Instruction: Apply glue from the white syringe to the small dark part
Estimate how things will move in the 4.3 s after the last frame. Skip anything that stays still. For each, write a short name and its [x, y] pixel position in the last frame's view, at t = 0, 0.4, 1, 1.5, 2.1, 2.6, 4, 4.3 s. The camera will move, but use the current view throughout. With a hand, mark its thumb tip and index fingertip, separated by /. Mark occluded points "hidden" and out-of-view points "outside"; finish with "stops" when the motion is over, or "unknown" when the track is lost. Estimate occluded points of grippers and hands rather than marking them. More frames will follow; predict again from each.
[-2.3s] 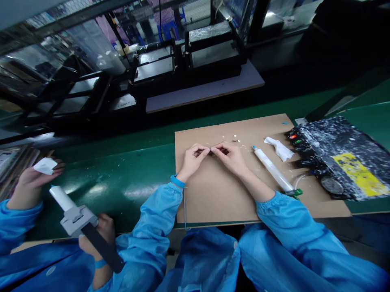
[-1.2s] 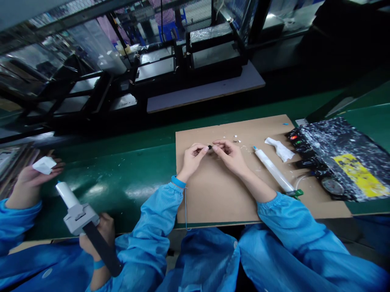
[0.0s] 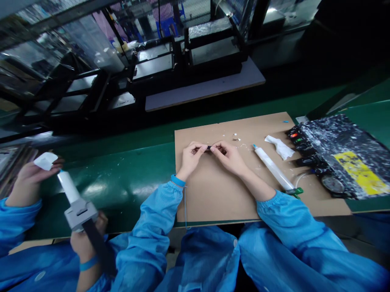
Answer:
right hand: [210, 147]/[211, 151] [211, 147]/[210, 150] [211, 146]/[211, 148] [213, 145]/[213, 149] [210, 147]/[211, 149] [208, 150]/[210, 154] [211, 147]/[212, 150] [216, 142]/[217, 148]

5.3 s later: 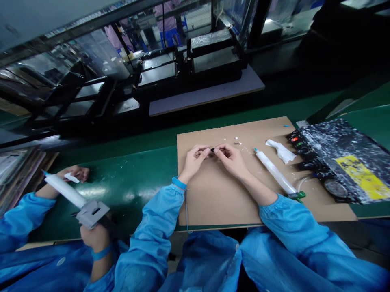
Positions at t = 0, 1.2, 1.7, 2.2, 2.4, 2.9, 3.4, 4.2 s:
small dark part: [213, 151] [210, 153] [210, 153] [207, 160] [207, 160] [207, 160] [210, 152] [206, 148]
right hand: [213, 149]/[214, 152] [208, 154]/[211, 158] [209, 155]/[211, 159] [207, 159]/[211, 165] [206, 160]/[209, 166] [206, 159]/[212, 164] [211, 152]/[214, 159] [219, 146]/[222, 154]

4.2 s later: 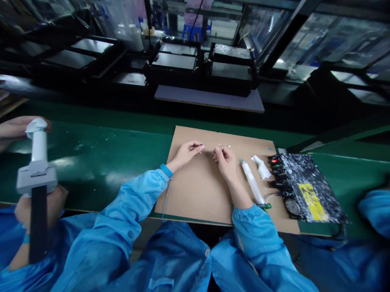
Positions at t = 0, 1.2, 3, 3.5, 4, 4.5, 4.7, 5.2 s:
small dark part: [202, 145] [201, 148] [201, 146] [207, 153] [209, 157] stops
white glue syringe with green cap and hose: [253, 182] [280, 190] [274, 189] [243, 173] [237, 177] [236, 182] stops
left hand: [204, 146]/[202, 148] [206, 149]/[204, 150] [206, 148]/[205, 149] [212, 155]/[208, 156] [211, 163]/[211, 155] stops
right hand: [216, 146]/[214, 155] [271, 191]/[275, 181] [264, 170]/[259, 163] [237, 164]/[233, 156] [229, 167]/[227, 160] [224, 173]/[225, 166] [223, 172]/[223, 167] [222, 172]/[222, 167]

